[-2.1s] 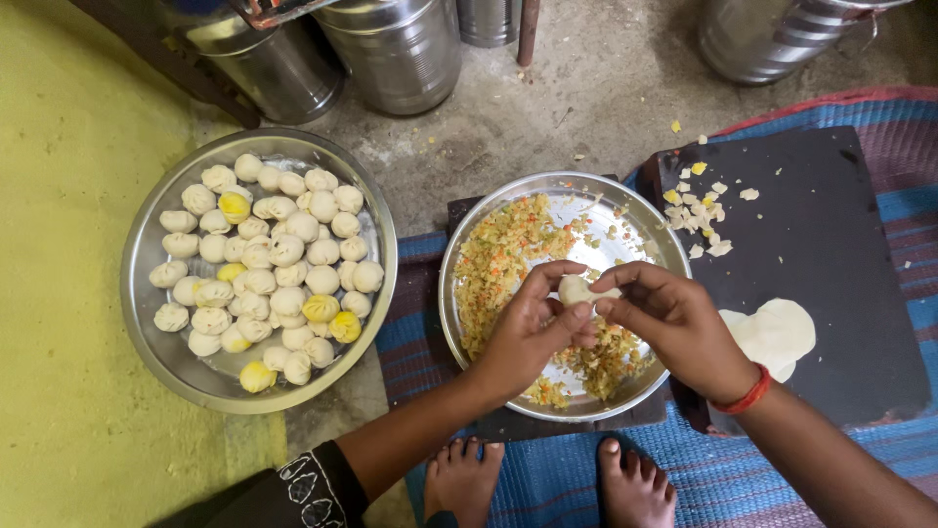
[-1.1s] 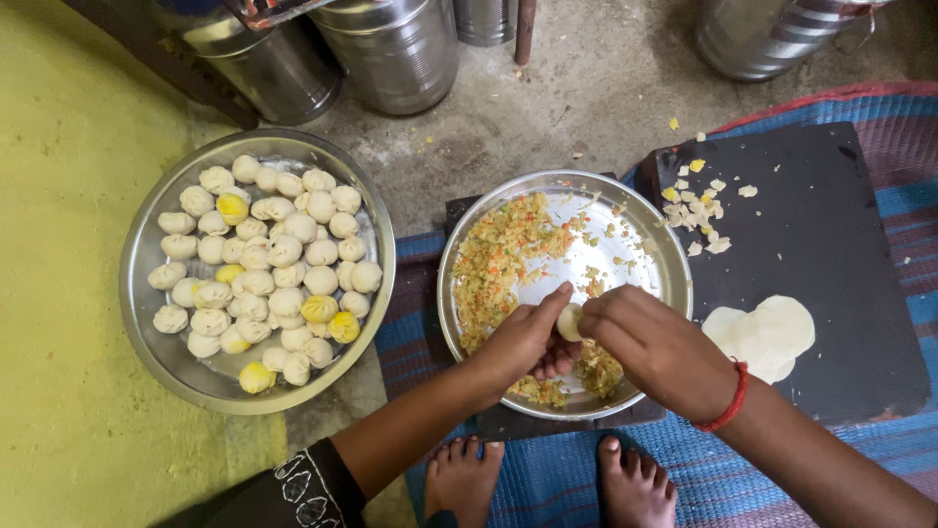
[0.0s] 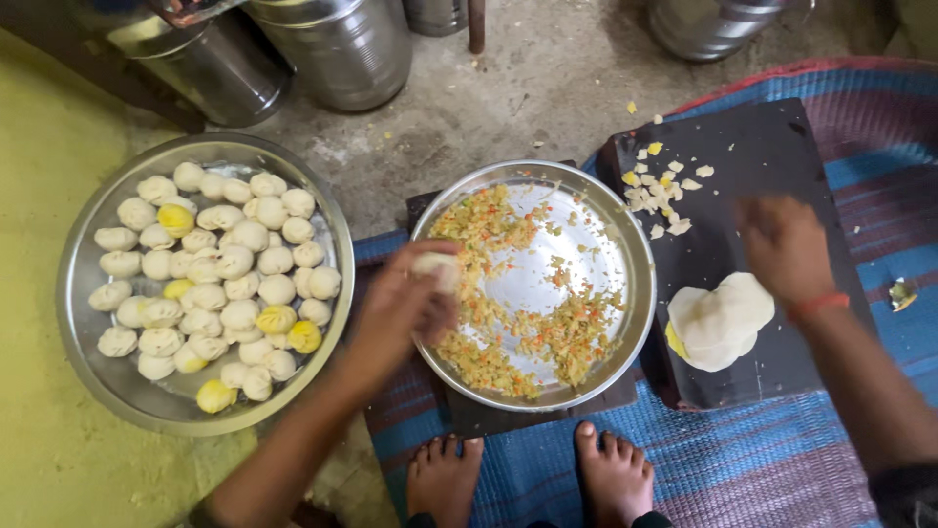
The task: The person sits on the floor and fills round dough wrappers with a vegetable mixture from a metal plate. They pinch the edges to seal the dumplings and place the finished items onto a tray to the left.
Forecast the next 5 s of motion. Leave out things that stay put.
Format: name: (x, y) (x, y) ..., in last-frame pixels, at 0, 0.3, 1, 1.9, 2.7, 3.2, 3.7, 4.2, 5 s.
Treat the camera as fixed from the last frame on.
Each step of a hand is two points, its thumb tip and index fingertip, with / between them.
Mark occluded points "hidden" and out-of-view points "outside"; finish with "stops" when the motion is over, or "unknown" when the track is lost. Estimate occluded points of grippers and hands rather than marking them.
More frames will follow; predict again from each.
white pleated dumpling: (435, 270) (229, 260) hidden (187, 387) stops
round dough wrapper / dumpling: (723, 317) (717, 313) (696, 329) (429, 272) (446, 286) (474, 294) (499, 301) (506, 313) (509, 316)
pinch of vegetable filling: hidden hidden hidden hidden hidden hidden (539, 285) (517, 304) (528, 307)
left hand: (433, 273)/(452, 255) (248, 272)/(217, 242) (184, 333)/(142, 346) (414, 242)/(435, 238) (432, 258)/(459, 256) (464, 261)/(488, 262) (487, 261)/(514, 270) (499, 277)/(532, 280) (512, 286)/(541, 280)
right hand: (749, 224)/(742, 211) (706, 320)/(725, 307) (731, 321)/(740, 326) (508, 279)/(492, 260) (556, 330)/(525, 301) (555, 323)/(536, 301) (554, 309)/(531, 270) (547, 318)/(518, 297) (579, 318)/(569, 296)

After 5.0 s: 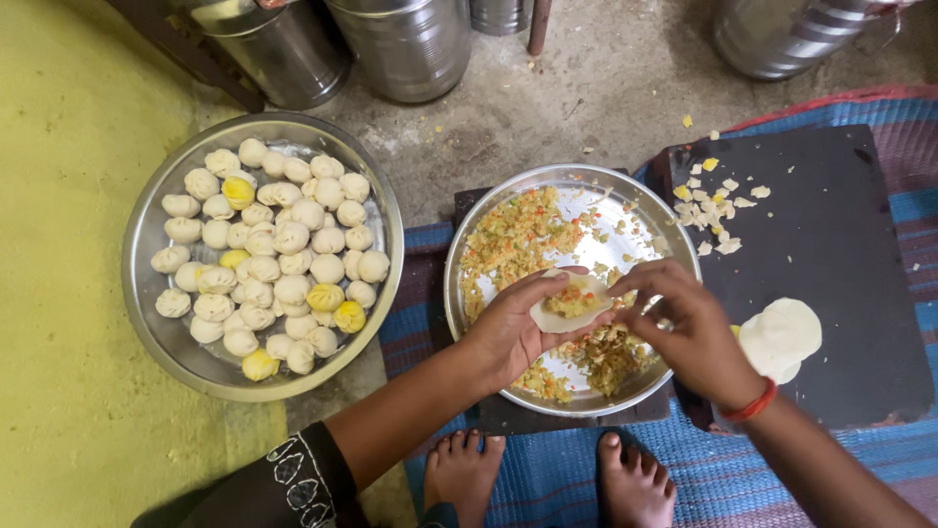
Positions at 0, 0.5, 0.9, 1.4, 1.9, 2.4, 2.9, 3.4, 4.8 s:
round dough wrapper / dumpling: (570, 302) (571, 305) (574, 318) (574, 326) (571, 324) (577, 324) (588, 298) (575, 303) (588, 317)
pinch of vegetable filling: (570, 301) (572, 302) (574, 311) (578, 332) (574, 333) (579, 331) hidden hidden hidden
left hand: (557, 278)/(586, 275) (576, 299)/(590, 284) (589, 320)/(596, 308) (589, 315)/(598, 314) (585, 311)/(595, 303) (588, 310)/(602, 303) (583, 292)/(593, 289) (584, 305)/(592, 285) (585, 315)/(597, 300)
right hand: (622, 317)/(613, 294) (610, 318)/(603, 304) (608, 324)/(616, 307) (606, 331)/(603, 319) (598, 330)/(602, 324) (608, 323)/(607, 313) (617, 301)/(620, 294) (609, 323)/(606, 307) (603, 327)/(617, 304)

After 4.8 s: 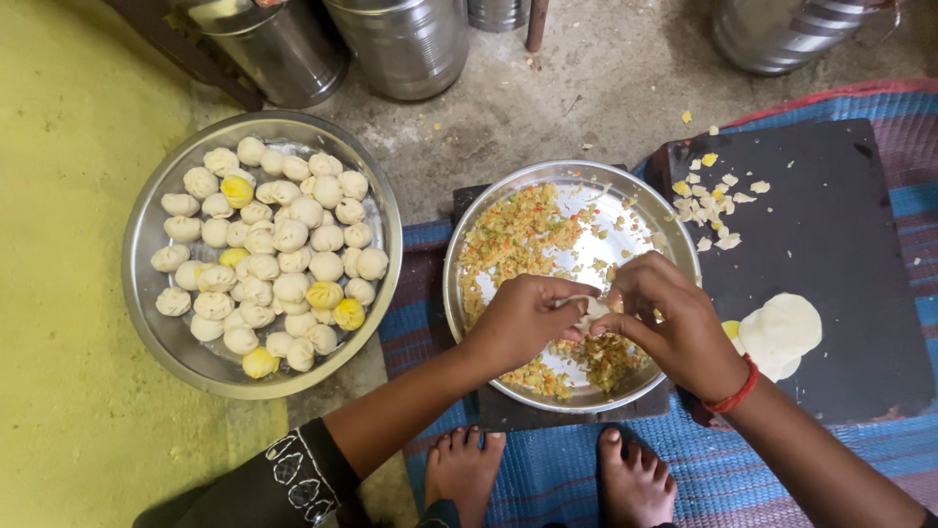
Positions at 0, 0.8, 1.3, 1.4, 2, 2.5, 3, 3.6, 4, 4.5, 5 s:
round dough wrapper / dumpling: (586, 312) (587, 326) (569, 309) (569, 312) (564, 322) (562, 318) (566, 324) (565, 324) (572, 315) (577, 288) (588, 308)
left hand: (584, 310)/(596, 295) (585, 299)/(592, 305) (549, 266)/(580, 299) (548, 271)/(574, 299) (529, 255)/(595, 296) (537, 259)/(591, 294) (544, 264)/(594, 292) (556, 261)/(601, 298) (569, 278)/(593, 299) (585, 311)/(580, 265) (577, 285)/(598, 298)
right hand: (602, 322)/(616, 299) (594, 317)/(600, 306) (578, 329)/(588, 314) (576, 331)/(586, 318) (578, 327)/(585, 311) (585, 330)/(575, 310) (588, 326)/(580, 316) (594, 328)/(585, 321) (594, 319)/(591, 309) (610, 300)/(602, 285) (616, 303)/(610, 297)

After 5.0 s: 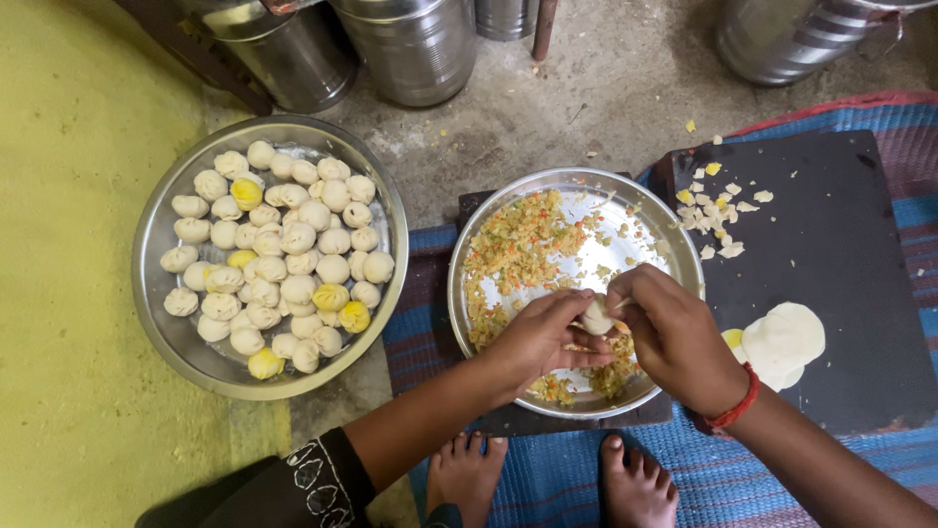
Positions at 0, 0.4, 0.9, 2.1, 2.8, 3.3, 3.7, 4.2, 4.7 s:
round dough wrapper / dumpling: (595, 315) (597, 311) (570, 298) hidden (221, 247) stops
round dough wrapper / dumpling: (774, 343) (774, 343) (774, 343) (774, 343) (769, 326) (770, 335) (690, 300) (550, 238) (550, 257)
left hand: (583, 293)/(604, 306) (585, 295)/(599, 319) (549, 282)/(591, 291) (258, 210)/(229, 188) (379, 229)/(364, 199) (404, 238)/(401, 219) (545, 234)/(583, 254) (539, 252)/(555, 227) (540, 267)/(563, 225)
right hand: (623, 310)/(617, 304) (635, 306)/(623, 295) (685, 235)/(671, 226) (776, 339)/(782, 321) (767, 333)/(793, 322) (795, 334)/(788, 338) (636, 296)/(627, 258) (607, 275)/(623, 257) (607, 329)/(588, 308)

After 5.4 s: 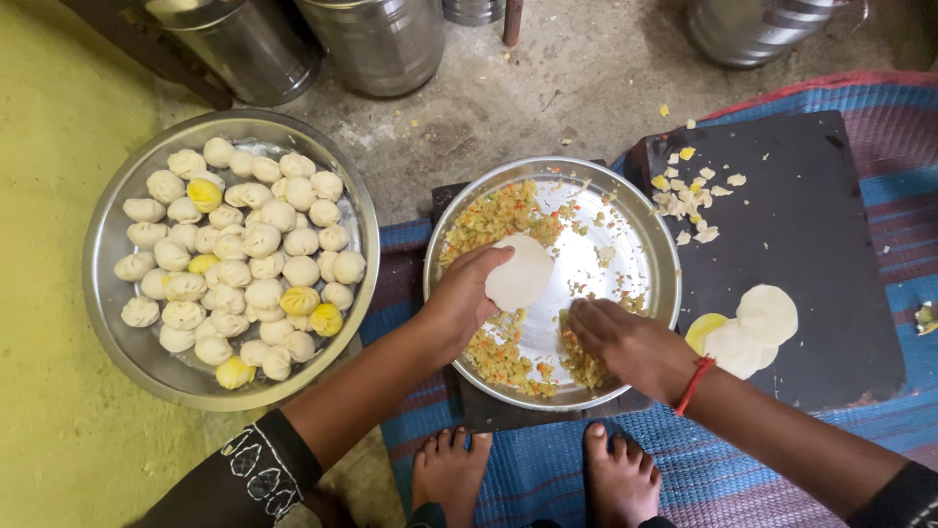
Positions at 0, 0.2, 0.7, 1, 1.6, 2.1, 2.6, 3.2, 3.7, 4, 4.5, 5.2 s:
round dough wrapper / dumpling: (519, 271) (521, 283) (547, 300) (552, 305) (555, 302) (558, 300) (562, 302) (566, 324) (566, 338) (563, 330) (564, 330) (621, 266)
pinch of vegetable filling: hidden hidden (570, 295) (557, 302) (553, 302) (558, 303) (562, 301) (569, 328) (569, 348) (566, 339) (563, 338) (621, 267)
left hand: (505, 251)/(518, 247) (511, 262)/(521, 256) (530, 262)/(560, 274) (539, 282)/(562, 282) (536, 274)/(567, 281) (548, 282)/(571, 278) (558, 291)/(578, 278) (571, 313)/(586, 304) (573, 330)/(585, 311) (573, 321)/(584, 308) (571, 321)/(583, 309) (463, 411)/(455, 396)
right hand: (603, 343)/(571, 312) (592, 332)/(576, 309) (583, 316)/(561, 274) (570, 319)/(552, 281) (615, 280)/(600, 270) (600, 313)/(595, 288) (598, 312)/(596, 292) (596, 324)/(594, 307) (592, 337)/(590, 322) (589, 337)/(592, 322) (590, 334)/(592, 319) (655, 275)/(656, 271)

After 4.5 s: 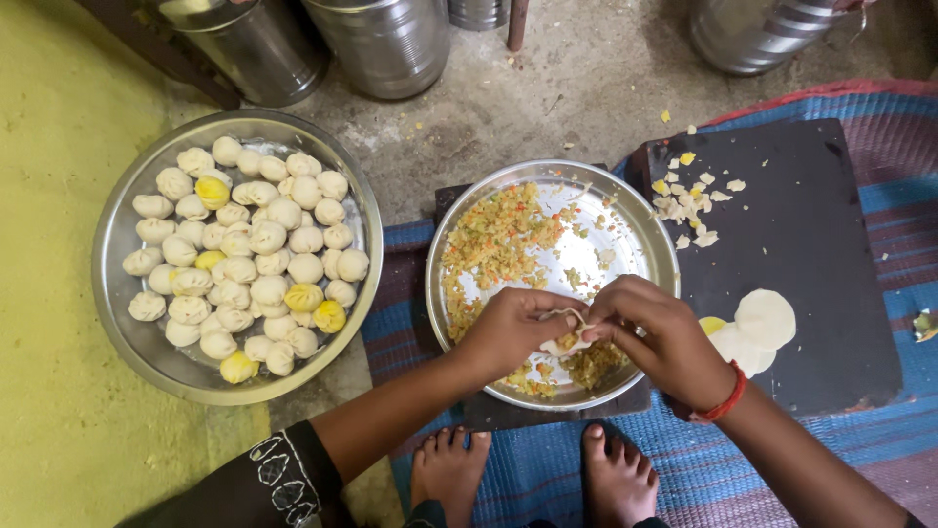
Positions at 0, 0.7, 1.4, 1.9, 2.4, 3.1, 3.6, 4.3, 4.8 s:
round dough wrapper / dumpling: (567, 331) (624, 268) (585, 273) (576, 275) (584, 284) (581, 283) (584, 284) (585, 277) (575, 288)
pinch of vegetable filling: (566, 339) (624, 269) hidden hidden hidden hidden hidden hidden hidden
left hand: (574, 322)/(586, 311) (465, 411)/(457, 396) (582, 259)/(595, 263) (586, 270)/(600, 258) (582, 271)/(599, 258) (580, 281)/(593, 281) (580, 272)/(592, 285) (578, 238)/(586, 283) (553, 224)/(604, 258)
right hand: (593, 335)/(595, 320) (658, 277)/(659, 273) (615, 279)/(612, 268) (606, 286)/(608, 272) (611, 286)/(610, 272) (601, 296)/(607, 279) (598, 290)/(609, 273) (591, 282)/(609, 272) (586, 294)/(593, 265)

